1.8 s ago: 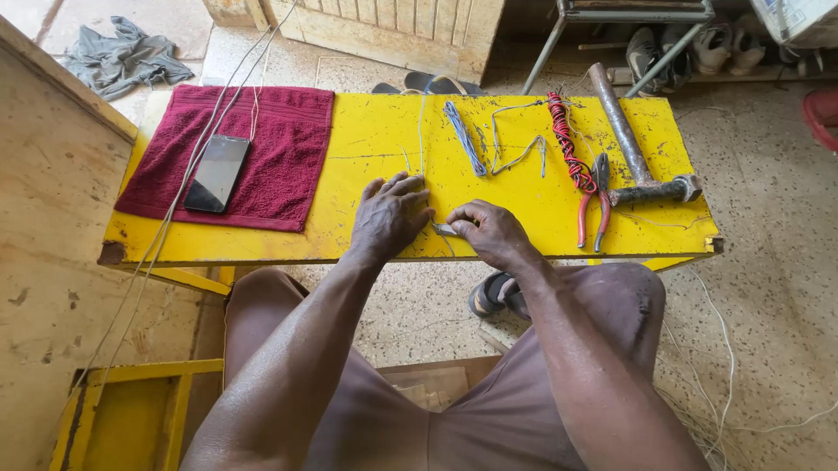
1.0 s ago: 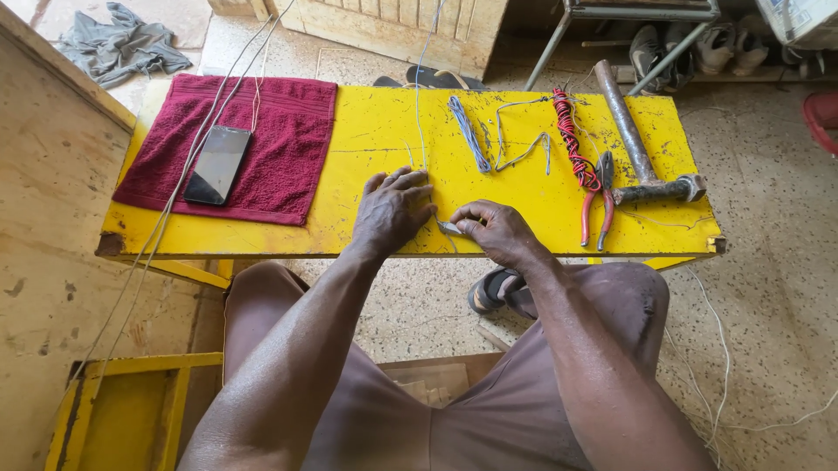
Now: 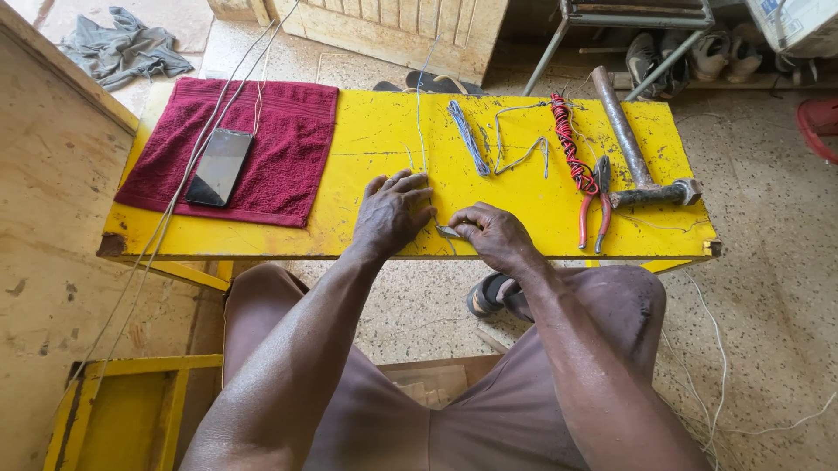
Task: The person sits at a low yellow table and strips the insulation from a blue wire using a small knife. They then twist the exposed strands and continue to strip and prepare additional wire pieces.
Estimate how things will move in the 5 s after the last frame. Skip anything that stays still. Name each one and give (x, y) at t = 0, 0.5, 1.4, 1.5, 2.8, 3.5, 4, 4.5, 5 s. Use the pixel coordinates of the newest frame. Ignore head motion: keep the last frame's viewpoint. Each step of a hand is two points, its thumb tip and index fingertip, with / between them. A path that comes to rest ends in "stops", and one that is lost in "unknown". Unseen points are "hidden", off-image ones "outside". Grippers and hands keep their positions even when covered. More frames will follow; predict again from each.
small metal knife blade: (448, 232) (450, 237) (455, 241) (456, 241) (459, 251) (459, 247) (455, 234) (450, 238) (459, 241)
right hand: (459, 224)/(447, 223) (460, 227)/(448, 226) (468, 233)/(454, 233) (468, 234)/(456, 235) (472, 247)/(460, 246) (470, 241)/(459, 240) (465, 232)/(458, 229) (459, 232)/(452, 232) (470, 234)/(459, 233)

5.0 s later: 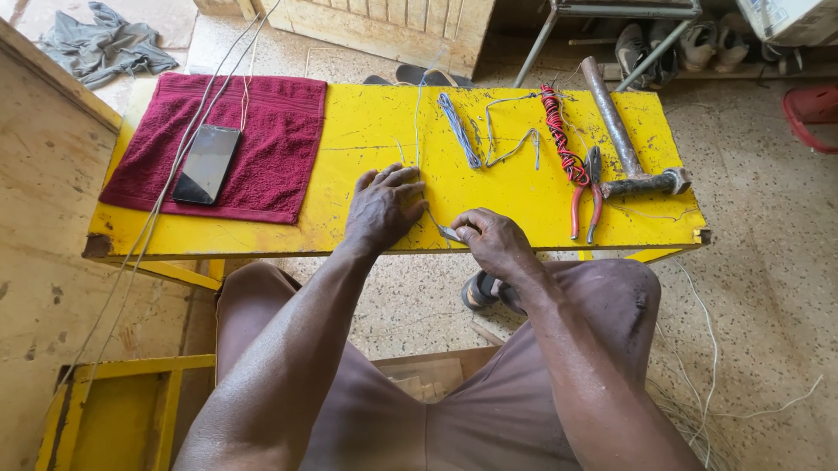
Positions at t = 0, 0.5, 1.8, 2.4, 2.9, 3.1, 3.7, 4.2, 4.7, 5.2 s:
small metal knife blade: (450, 234) (454, 239) (447, 236) (447, 234) (448, 236) (448, 237) (448, 234) (478, 220) (497, 204) (497, 204)
long thin blue-grey wire: (418, 160) (416, 159) (413, 156) (414, 156) (414, 156) (414, 156) (413, 157) (410, 154) (401, 191) (393, 197)
left hand: (429, 204)/(427, 185) (427, 203)/(425, 184) (433, 203)/(424, 180) (433, 203)/(424, 180) (431, 203)/(423, 181) (432, 202)/(424, 180) (432, 203)/(424, 180) (425, 204)/(420, 184) (392, 249)/(383, 246) (375, 275)/(387, 278)
right hand: (462, 226)/(451, 226) (465, 235)/(454, 232) (457, 235)/(453, 232) (460, 229)/(457, 228) (458, 232)/(457, 230) (458, 232)/(455, 231) (458, 230)/(457, 230) (482, 225)/(481, 220) (437, 206)/(437, 207) (394, 225)/(384, 210)

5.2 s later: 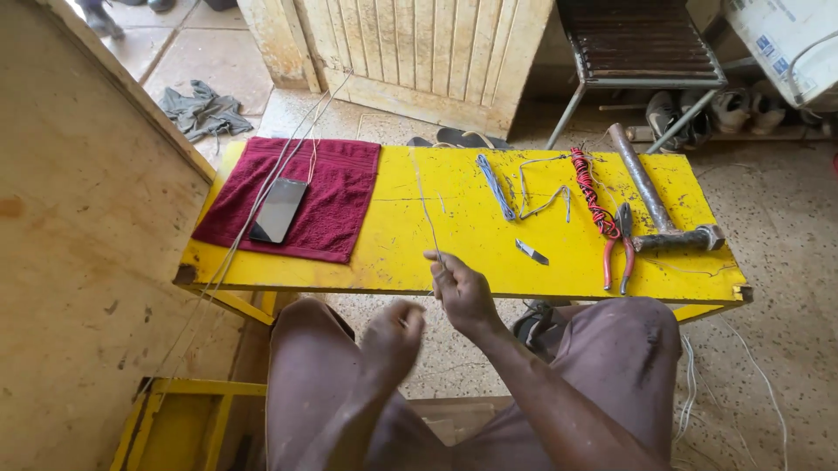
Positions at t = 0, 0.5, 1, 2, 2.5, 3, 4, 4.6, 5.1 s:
long thin blue-grey wire: (435, 242) (360, 303) (411, 299) (452, 333) (433, 362) (434, 370) stops
left hand: (415, 311)/(426, 315) (269, 231)/(285, 211) (401, 307)/(408, 295) (451, 335)/(449, 339) (322, 238)/(322, 236) (310, 199)/(266, 182) (308, 225)/(261, 187) (309, 226)/(259, 189) (310, 227)/(251, 192)
right hand: (435, 266)/(427, 253) (441, 327)/(438, 319) (428, 297)/(421, 284) (452, 320)/(449, 327) (444, 330)/(443, 343) (418, 346)/(423, 357) (403, 350)/(412, 360) (407, 349)/(409, 360) (412, 345)/(414, 354)

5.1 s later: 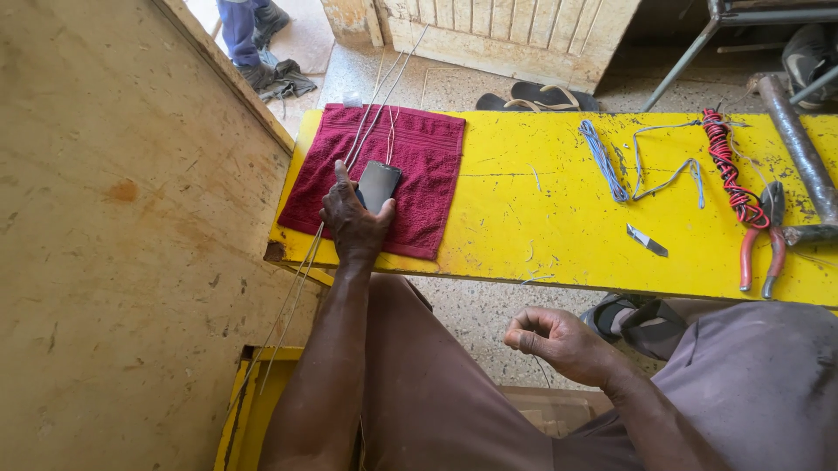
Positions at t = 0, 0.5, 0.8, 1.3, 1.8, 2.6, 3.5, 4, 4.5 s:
long thin blue-grey wire: (538, 362) (544, 366) (546, 368) (532, 349) (553, 315) (557, 347) (525, 324) (517, 315) (572, 288)
left hand: (394, 200)/(336, 163) (395, 203)/(343, 165) (395, 206)/(343, 163) (399, 208)/(350, 163) (552, 325)/(547, 311) (548, 319)/(554, 318) (514, 310)/(519, 317) (519, 314)/(516, 322) (513, 302)/(504, 285)
right hand: (509, 335)/(509, 344) (513, 337)/(513, 348) (511, 334)/(515, 344) (519, 319)/(522, 333) (556, 289)/(548, 298) (552, 319)/(541, 320) (534, 325)/(528, 324) (523, 322)/(517, 314) (629, 276)/(625, 269)

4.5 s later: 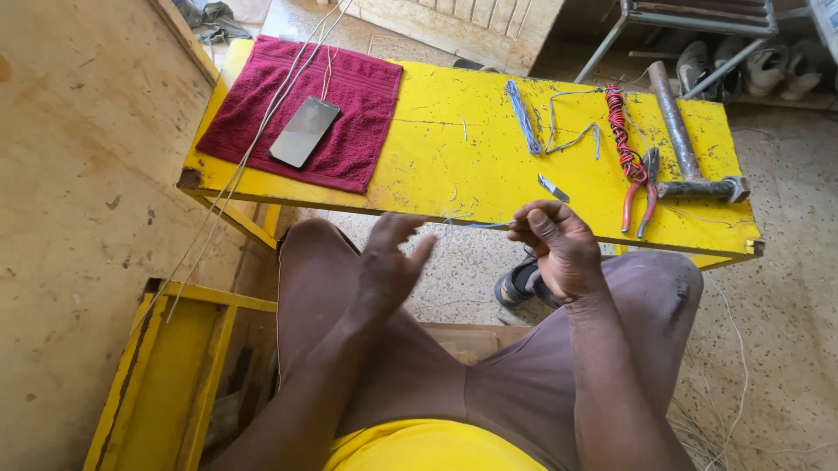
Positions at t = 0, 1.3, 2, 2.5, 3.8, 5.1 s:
long thin blue-grey wire: (487, 226) (464, 265) (479, 249) (469, 260) (472, 277) (472, 255)
left hand: (434, 237)/(427, 222) (471, 251)/(475, 250) (476, 251)/(477, 246) (463, 249)/(467, 250) (403, 269)/(399, 265) (445, 256)/(449, 263)
right hand: (535, 215)/(532, 209) (495, 238)/(483, 237) (489, 236)/(481, 234) (484, 238)/(479, 235) (578, 201)/(571, 197) (529, 205)/(527, 199)

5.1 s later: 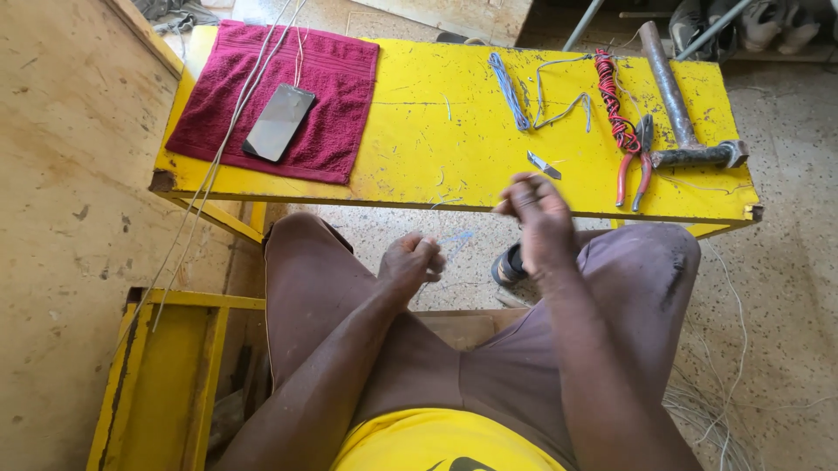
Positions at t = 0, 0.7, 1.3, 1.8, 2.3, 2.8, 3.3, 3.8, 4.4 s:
long thin blue-grey wire: (461, 241) (518, 214) (461, 229) (449, 234) (438, 237) (496, 241) (514, 242) (529, 244) (541, 254)
left hand: (433, 242)/(439, 249) (480, 260)/(477, 232) (462, 245)/(466, 248) (427, 230)/(426, 232) (370, 201)/(368, 191) (474, 247)/(488, 250) (484, 276)/(476, 280) (356, 208)/(370, 223) (481, 262)/(490, 242)
right hand: (516, 185)/(515, 179) (576, 168)/(573, 158) (462, 225)/(449, 220) (492, 197)/(482, 185) (656, 175)/(649, 158) (530, 200)/(512, 184) (558, 184)/(544, 168) (743, 190)/(736, 209) (663, 187)/(648, 174)

